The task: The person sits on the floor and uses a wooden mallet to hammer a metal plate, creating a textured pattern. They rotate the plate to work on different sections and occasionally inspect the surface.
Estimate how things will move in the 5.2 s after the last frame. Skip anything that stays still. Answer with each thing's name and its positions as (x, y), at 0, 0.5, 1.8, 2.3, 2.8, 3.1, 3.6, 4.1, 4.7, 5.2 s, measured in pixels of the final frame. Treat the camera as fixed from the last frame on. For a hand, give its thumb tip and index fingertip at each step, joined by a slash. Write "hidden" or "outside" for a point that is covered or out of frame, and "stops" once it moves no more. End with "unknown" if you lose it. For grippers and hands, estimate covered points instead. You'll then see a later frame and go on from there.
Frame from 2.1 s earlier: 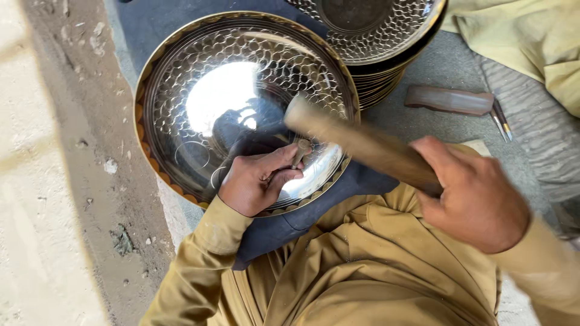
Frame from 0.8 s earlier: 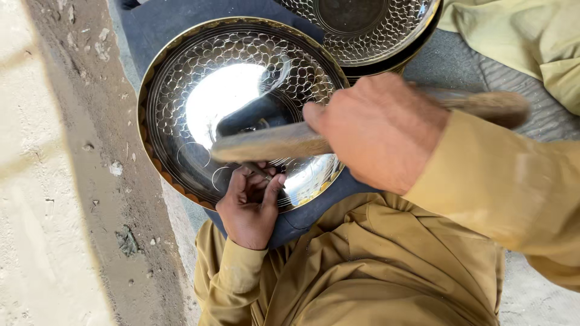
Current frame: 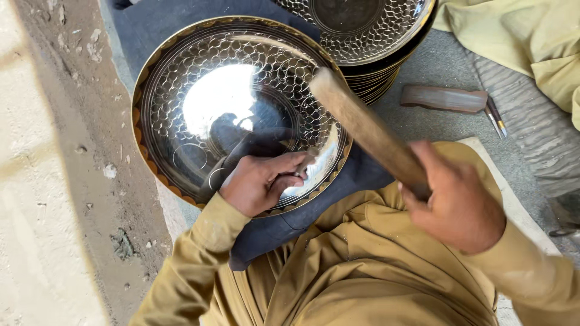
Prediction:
wooden mallet stick: (376, 139) (392, 176) (362, 164) (368, 201) (385, 134) (345, 160) (308, 93) (343, 110) (313, 79) (332, 119)
small metal chisel: (301, 168) (314, 180) (298, 167) (317, 197) (299, 170) (295, 171) (226, 170) (263, 136) (282, 136) (276, 141)
left hand: (301, 182)/(312, 151) (295, 185)/(322, 169) (298, 186)/(312, 156) (300, 207)/(327, 197) (293, 188)/(300, 158) (293, 190)/(297, 163) (246, 183)/(224, 162) (278, 159)/(260, 120) (287, 153)/(283, 119) (282, 154)/(272, 123)
right hand: (405, 198)/(396, 152) (379, 212)/(394, 194) (402, 195)/(397, 162) (369, 222)/(378, 200) (382, 183)/(399, 164) (375, 185)/(378, 161) (345, 137)/(346, 101) (343, 160)/(359, 133) (338, 131)/(342, 86) (403, 136)/(378, 94)

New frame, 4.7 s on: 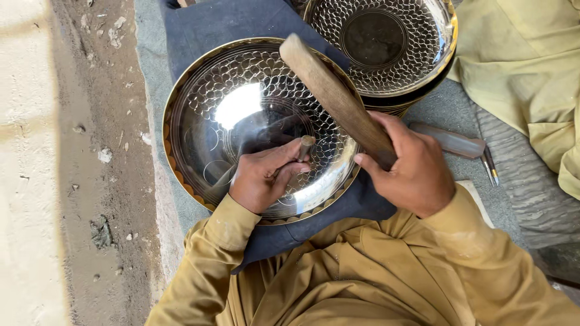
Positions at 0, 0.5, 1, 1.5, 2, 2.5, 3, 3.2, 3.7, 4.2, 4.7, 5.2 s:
wooden mallet stick: (343, 104) (352, 142) (399, 145) (400, 174) (365, 151) (354, 141) (412, 200) (415, 173) (359, 154) (338, 143) (396, 189) (377, 163)
small metal chisel: (304, 150) (297, 154) (319, 155) (316, 154) (303, 154) (299, 156) (332, 175) (308, 148) (302, 158) (292, 161) (328, 171) (302, 153)
left hand: (305, 167)/(308, 135) (299, 167)/(297, 137) (311, 170)/(321, 142) (312, 174)/(327, 140) (303, 167)/(303, 139) (297, 173)/(298, 149) (299, 175)/(333, 165) (305, 166)/(312, 134) (299, 168)/(302, 146) (294, 170)/(293, 150) (304, 180)/(330, 163) (297, 174)/(301, 145)
right hand: (358, 154)/(369, 114) (416, 167)/(398, 126) (412, 203)/(417, 173) (384, 221)/(404, 202) (416, 186)/(415, 146) (413, 190)/(404, 152) (376, 221)/(392, 205) (389, 213)/(408, 199) (402, 187)/(402, 152) (405, 188)/(397, 154) (386, 224)/(399, 207) (388, 204)/(403, 182)

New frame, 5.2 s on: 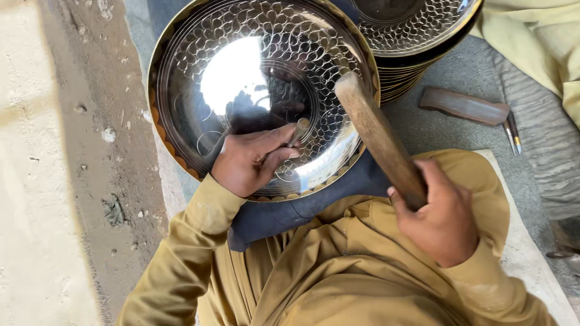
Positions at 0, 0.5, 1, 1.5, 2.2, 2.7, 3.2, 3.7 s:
wooden mallet stick: (382, 143) (291, 111) (355, 131) (388, 182) (330, 130) (296, 108) (360, 150) (374, 163)
small metal chisel: (297, 133) (260, 142) (290, 138) (329, 168) (284, 140) (260, 140) (304, 147) (316, 151)
left hand: (292, 157)/(296, 125) (279, 150)/(268, 144) (286, 152)/(289, 131) (287, 162)/(326, 160) (285, 153)/(285, 128) (276, 151)/(263, 135) (298, 161)/(305, 137) (292, 163)/(325, 145)
right hand: (392, 188)/(411, 164) (382, 147)/(369, 116) (405, 177)/(406, 139) (364, 210)/(379, 192) (382, 167)/(380, 128) (385, 139)/(371, 109) (392, 194)/(401, 168) (371, 205)/(386, 189)

